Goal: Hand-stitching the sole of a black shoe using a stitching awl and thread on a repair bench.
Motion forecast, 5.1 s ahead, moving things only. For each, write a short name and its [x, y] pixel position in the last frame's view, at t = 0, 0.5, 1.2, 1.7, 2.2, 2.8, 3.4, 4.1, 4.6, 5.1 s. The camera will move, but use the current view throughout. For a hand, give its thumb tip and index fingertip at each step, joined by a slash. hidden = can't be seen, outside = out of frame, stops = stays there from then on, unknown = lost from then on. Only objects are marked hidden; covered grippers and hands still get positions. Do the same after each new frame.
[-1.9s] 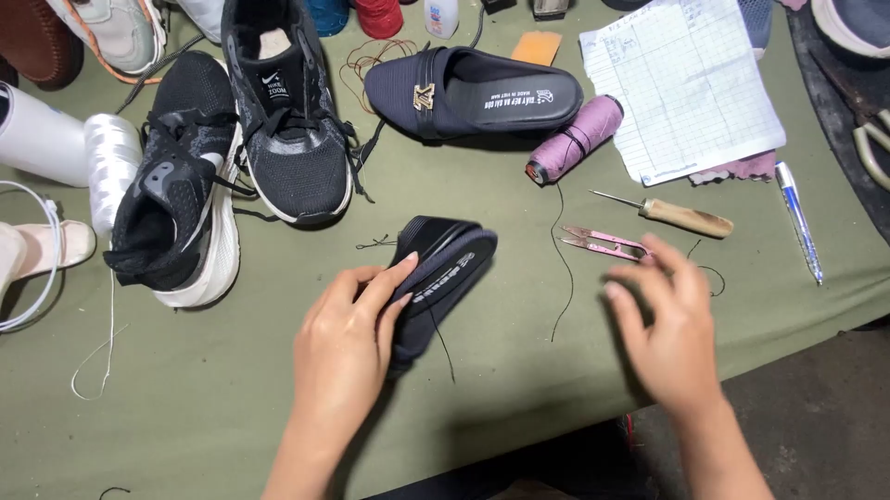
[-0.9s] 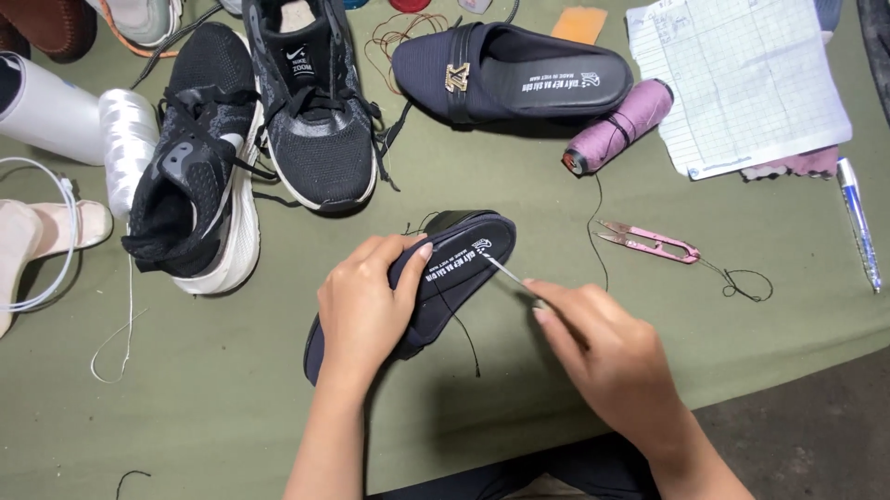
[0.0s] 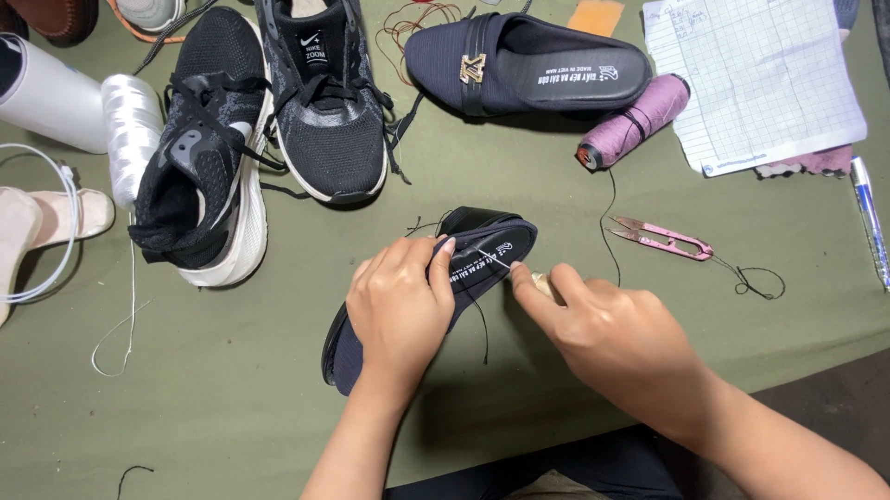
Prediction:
dark navy mule shoe with gold buckle: [431, 294] [436, 296] [431, 295] [430, 295] [434, 294] [441, 287] [442, 285] [454, 291] [436, 303] [426, 282]
wooden-handled stitching awl: [544, 286] [548, 277] [545, 275] [541, 276] [542, 282] [550, 297] [541, 285] [534, 304] [540, 301] [542, 283]
left hand: [443, 242]/[435, 255] [448, 246]/[445, 250] [448, 246]/[445, 250] [441, 242]/[435, 253] [451, 246]/[448, 251] [452, 263]/[459, 263] [467, 264]/[462, 241] [468, 259]/[468, 243] [474, 270]/[466, 245] [451, 249]/[451, 249]
right hand: [575, 294]/[525, 272] [590, 294]/[525, 266] [598, 289]/[537, 273] [592, 292]/[527, 265] [576, 300]/[524, 273] [545, 308]/[529, 291] [548, 304]/[519, 276] [541, 325]/[513, 278] [530, 321]/[513, 279] [567, 299]/[521, 274]

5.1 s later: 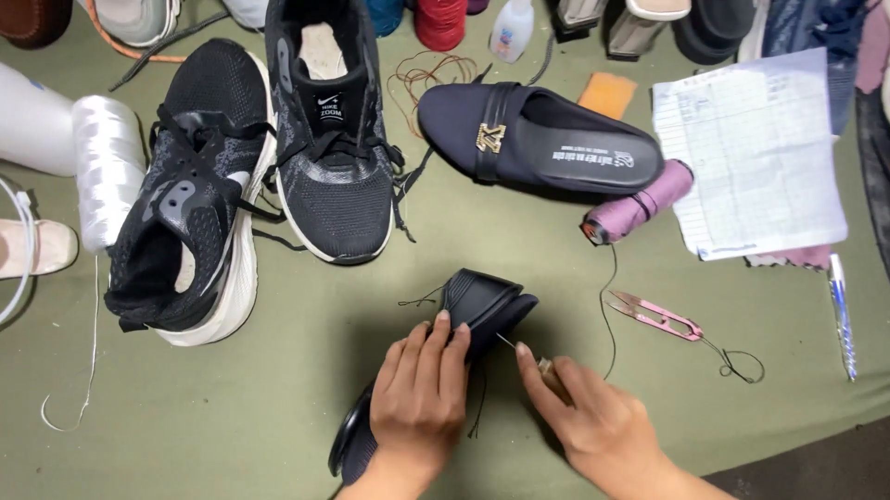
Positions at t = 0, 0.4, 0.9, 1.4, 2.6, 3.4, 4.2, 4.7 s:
dark navy mule shoe with gold buckle: [434, 368] [428, 358] [425, 355] [425, 356] [409, 343] [393, 343] stops
wooden-handled stitching awl: [549, 372] [550, 382] [537, 365] [536, 364] [518, 339] [489, 317] [485, 313] [471, 308]
left hand: [462, 336]/[461, 332] [447, 348]/[459, 328] [444, 341]/[456, 326] [444, 331]/[455, 325] [421, 313]/[424, 308] [403, 311]/[400, 301] [394, 309]/[391, 300] [387, 312]/[382, 295]
right hand: [568, 382]/[524, 353] [532, 384]/[516, 363] [527, 378]/[513, 347] [520, 372]/[507, 345] [506, 344]/[483, 328] [507, 324]/[465, 305] [472, 325]/[455, 301] [448, 303]/[438, 312]

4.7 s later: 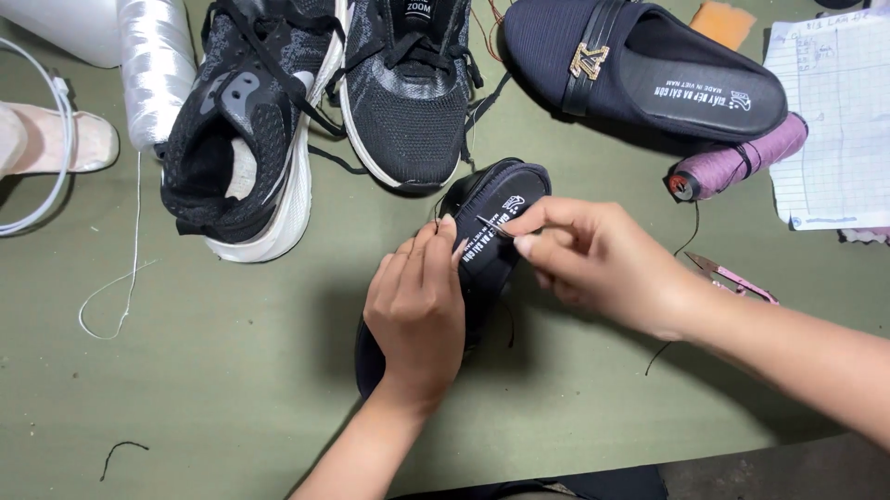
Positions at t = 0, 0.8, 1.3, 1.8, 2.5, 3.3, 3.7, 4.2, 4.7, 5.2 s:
dark navy mule shoe with gold buckle: [453, 275] [448, 278] [451, 278] [461, 276] [472, 285] [503, 323] [496, 319] [494, 322] [509, 320] [507, 319]
wooden-handled stitching awl: [542, 250] [524, 245] [549, 245] [557, 268] [573, 284] [585, 342] [583, 339] [585, 335] [582, 332] [586, 341]
black stitching thread: [512, 322] [512, 322] [512, 322] [512, 322] [512, 322] [549, 283] [552, 269] [575, 279] [584, 282] [588, 278]
left hand: [456, 244]/[449, 225] [451, 240]/[444, 226] [459, 235]/[452, 226] [461, 236]/[461, 227] [479, 247]/[482, 234] [528, 282]/[516, 281] [536, 256]/[517, 258] [565, 263]/[556, 273] [550, 295]/[548, 282] [571, 314]/[552, 276]
right hand: [518, 242]/[504, 251] [528, 245]/[502, 229] [528, 252]/[515, 232] [539, 236]/[526, 251] [557, 250]/[533, 260] [569, 344]/[572, 332] [569, 342]/[577, 325] [586, 333]/[571, 328] [582, 332]/[573, 327] [570, 340]/[579, 327]

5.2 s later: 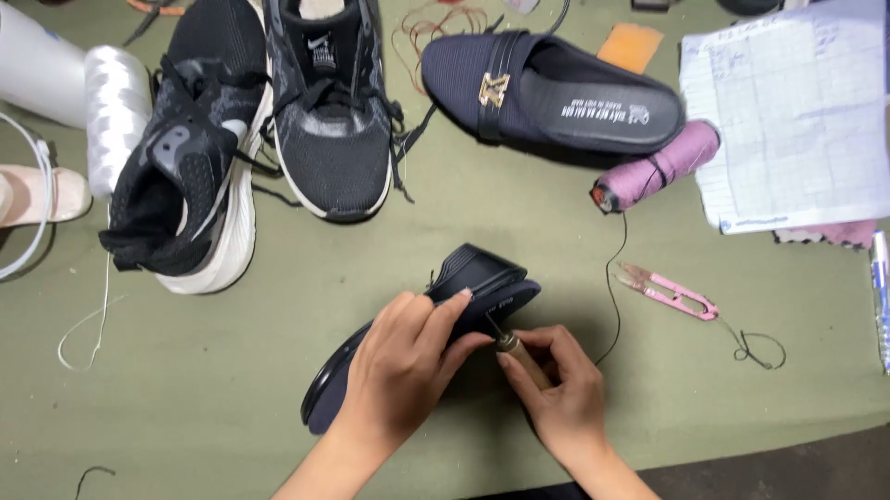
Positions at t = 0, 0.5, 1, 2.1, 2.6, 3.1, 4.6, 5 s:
dark navy mule shoe with gold buckle: [421, 337] [421, 340] [421, 344] [424, 357] [423, 361] [412, 340] [405, 333] [402, 330]
wooden-handled stitching awl: [521, 357] [509, 359] [503, 362] [502, 362] [507, 365] [514, 393] [651, 320] [651, 320]
black stitching thread: [470, 294] [474, 346] [483, 369] [520, 475] [520, 475] [520, 475] [448, 328] [436, 341]
left hand: [485, 330]/[462, 294] [474, 311]/[448, 323] [474, 309]/[448, 323] [483, 313]/[457, 311] [483, 317]/[457, 316] [457, 283]/[433, 281] [435, 288]/[446, 276] [458, 309]/[451, 302]
right hand: [505, 356]/[516, 343] [502, 358]/[506, 355] [496, 369]/[503, 345] [499, 360]/[485, 360] [498, 369]/[492, 352] [498, 401]/[497, 374] [487, 298]/[497, 274] [485, 300]/[493, 267]

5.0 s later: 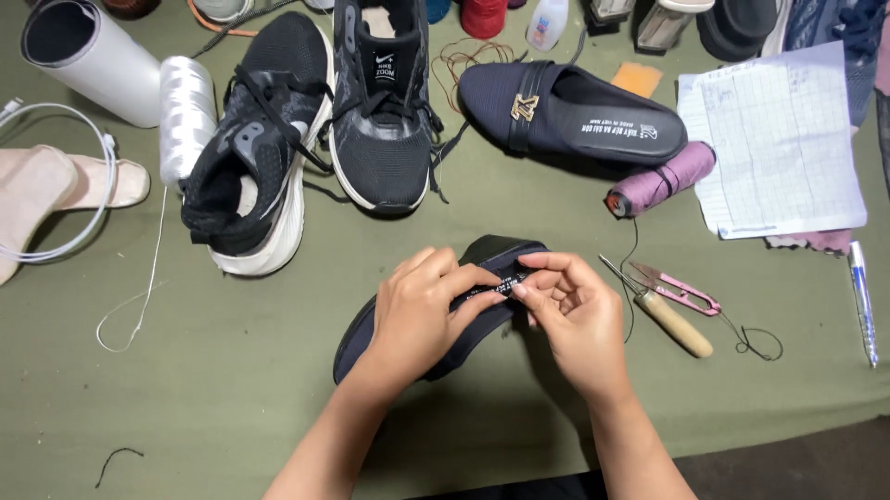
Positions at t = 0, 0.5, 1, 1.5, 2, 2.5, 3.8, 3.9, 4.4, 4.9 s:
dark navy mule shoe with gold buckle: [442, 312] [447, 312] [445, 313] [445, 312] [445, 313] [446, 312] [467, 327] stops
black stitching thread: [509, 285] [501, 291] [495, 291] [492, 293] [498, 297] [498, 294] [562, 323] [566, 326] [568, 313] [550, 315]
left hand: [496, 291]/[490, 285] [485, 293]/[479, 294] [486, 288]/[482, 289] [487, 288]/[481, 289] [486, 288]/[480, 290] [485, 288]/[479, 292] [447, 261]/[462, 250] [450, 269]/[467, 258] [501, 280]/[500, 269] [507, 287]/[498, 265]
right hand: [517, 287]/[524, 259] [524, 284]/[514, 289] [510, 289]/[508, 280] [506, 296]/[504, 282] [524, 284]/[508, 280] [520, 292]/[516, 285] [585, 333]/[589, 345] [587, 337]/[591, 349] [582, 333]/[585, 335] [540, 339]/[549, 347]

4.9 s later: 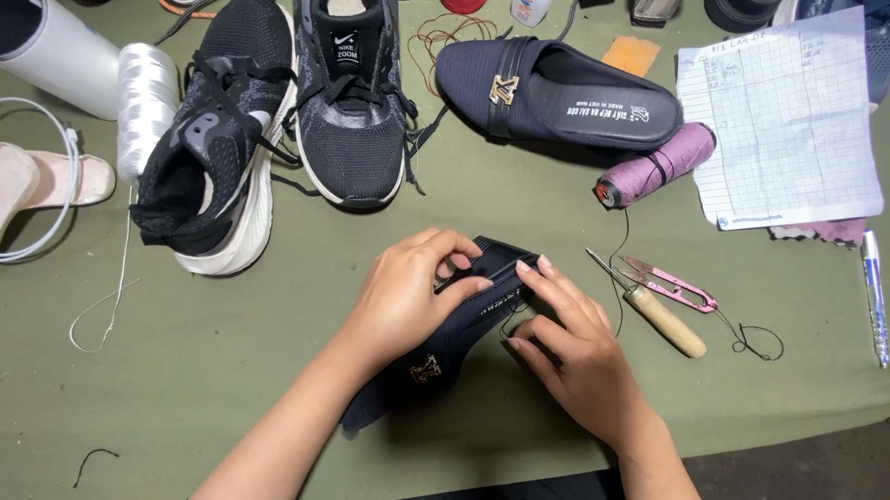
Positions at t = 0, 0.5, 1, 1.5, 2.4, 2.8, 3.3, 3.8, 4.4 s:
dark navy mule shoe with gold buckle: [442, 333] [443, 331] [441, 334] [443, 334] [451, 345] [460, 366] [460, 366] [459, 367] [459, 359]
black stitching thread: [508, 324] [506, 325] [505, 333] [523, 333] [462, 315] [467, 330] [482, 326] [437, 300] [438, 284]
left hand: [483, 284]/[475, 261] [439, 250]/[436, 264] [465, 273]/[474, 250] [474, 281]/[462, 281] [396, 254]/[406, 271] [400, 287]/[408, 299] [394, 313]/[415, 292] [433, 302]/[433, 309] [431, 282]/[427, 297]
right hand: [516, 340]/[526, 348] [516, 338]/[526, 348] [518, 344]/[521, 349] [559, 354]/[554, 371] [503, 368]/[499, 382] [507, 371]/[504, 383] [547, 355]/[547, 351] [420, 335]/[442, 273] [420, 329]/[448, 265]

